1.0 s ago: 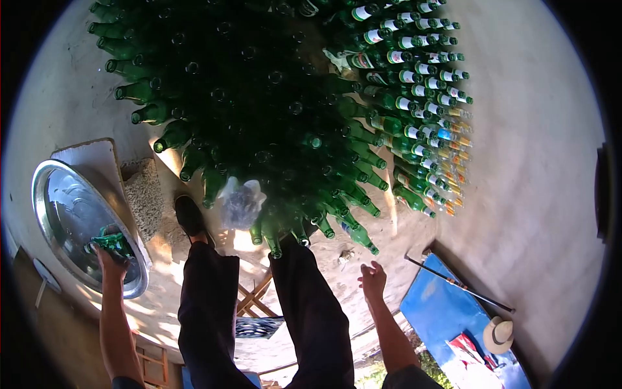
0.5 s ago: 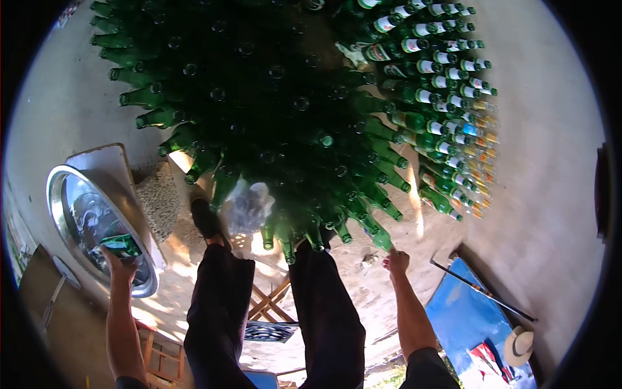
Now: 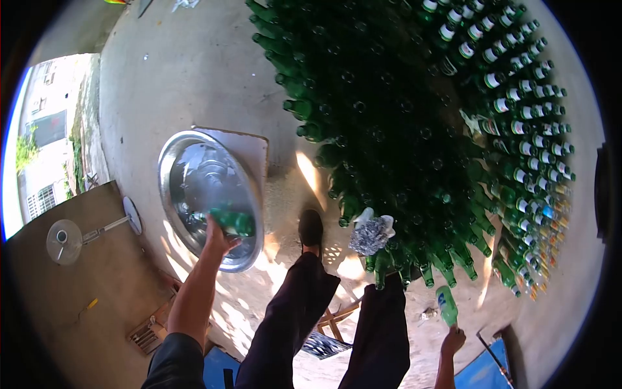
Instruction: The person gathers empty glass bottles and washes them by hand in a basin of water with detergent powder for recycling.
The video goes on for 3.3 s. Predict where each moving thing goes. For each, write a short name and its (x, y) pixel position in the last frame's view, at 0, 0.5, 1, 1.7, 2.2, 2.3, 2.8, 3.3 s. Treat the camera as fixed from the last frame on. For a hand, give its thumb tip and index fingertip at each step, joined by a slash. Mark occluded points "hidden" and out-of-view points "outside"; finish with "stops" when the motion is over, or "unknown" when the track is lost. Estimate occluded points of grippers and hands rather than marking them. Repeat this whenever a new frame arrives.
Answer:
green glass bottle with yellow-green label: (231, 222) (211, 223) stops
green glass bottle with blue label: (448, 307) (428, 351) (366, 387) (207, 202) (226, 188) (227, 189) (219, 195) (227, 203)
left hand: (206, 213)/(229, 216) (234, 243)/(225, 237) (354, 388)/(370, 363) (194, 199)/(201, 196) (217, 176)/(224, 181) (219, 176)/(226, 181) (229, 200)/(208, 181) (238, 206)/(216, 195)
right hand: (454, 326)/(454, 331) (438, 379)/(443, 375) outside (368, 363)/(379, 350) (374, 341)/(378, 333) (374, 339)/(379, 330) (375, 331)/(376, 326) (378, 324)/(379, 320)

